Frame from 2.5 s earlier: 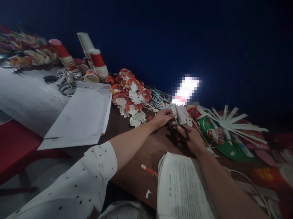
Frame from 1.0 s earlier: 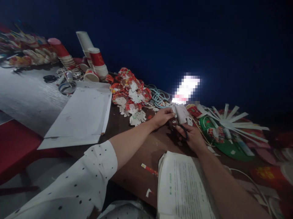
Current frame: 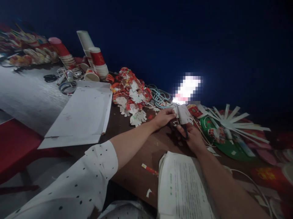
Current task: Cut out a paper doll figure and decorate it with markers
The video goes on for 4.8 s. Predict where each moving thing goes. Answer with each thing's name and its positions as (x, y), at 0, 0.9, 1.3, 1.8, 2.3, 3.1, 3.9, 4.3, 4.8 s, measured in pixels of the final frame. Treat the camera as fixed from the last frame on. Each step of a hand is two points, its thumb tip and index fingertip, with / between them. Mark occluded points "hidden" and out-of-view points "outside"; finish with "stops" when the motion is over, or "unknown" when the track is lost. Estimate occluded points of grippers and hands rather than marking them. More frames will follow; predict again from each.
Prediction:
white paper cutout: (182, 113) (182, 113) (181, 114) (182, 114) (181, 113) (177, 109) (178, 110) (179, 111) (179, 112)
left hand: (178, 114)/(174, 117) (179, 114)/(174, 117) (178, 114)/(174, 117) (179, 115)/(174, 117) (180, 115)/(174, 117) (175, 108)/(170, 112) (175, 110)/(171, 113) stops

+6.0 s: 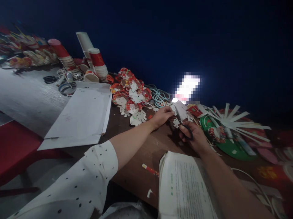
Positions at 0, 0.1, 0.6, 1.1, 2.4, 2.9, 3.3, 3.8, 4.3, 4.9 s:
black-handled scissors: (181, 123) (181, 123) (181, 123) (181, 123) (181, 124) (182, 124) (182, 124) (178, 125) (191, 117) (194, 117)
right hand: (179, 126)/(182, 127) (178, 126)/(182, 127) (179, 126)/(181, 127) (180, 126)/(182, 127) (178, 126)/(181, 127) (179, 127)/(182, 127) (178, 127)/(183, 127) (174, 130)/(178, 123) (183, 119)/(186, 114) (186, 121)/(188, 115)

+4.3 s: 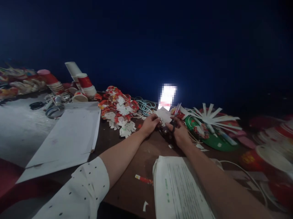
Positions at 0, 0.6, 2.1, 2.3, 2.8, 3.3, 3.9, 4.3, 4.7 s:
white paper cutout: (163, 116) (165, 119) (166, 118) (166, 118) (167, 118) (166, 118) (167, 119) (167, 121) (170, 118)
left hand: (162, 118)/(159, 120) (164, 122)/(160, 122) (165, 123)/(163, 121) (163, 122)/(162, 121) (164, 122)/(163, 121) (160, 120)/(160, 120) (163, 120)/(162, 123) (163, 121)/(162, 123) (166, 123)/(166, 125)

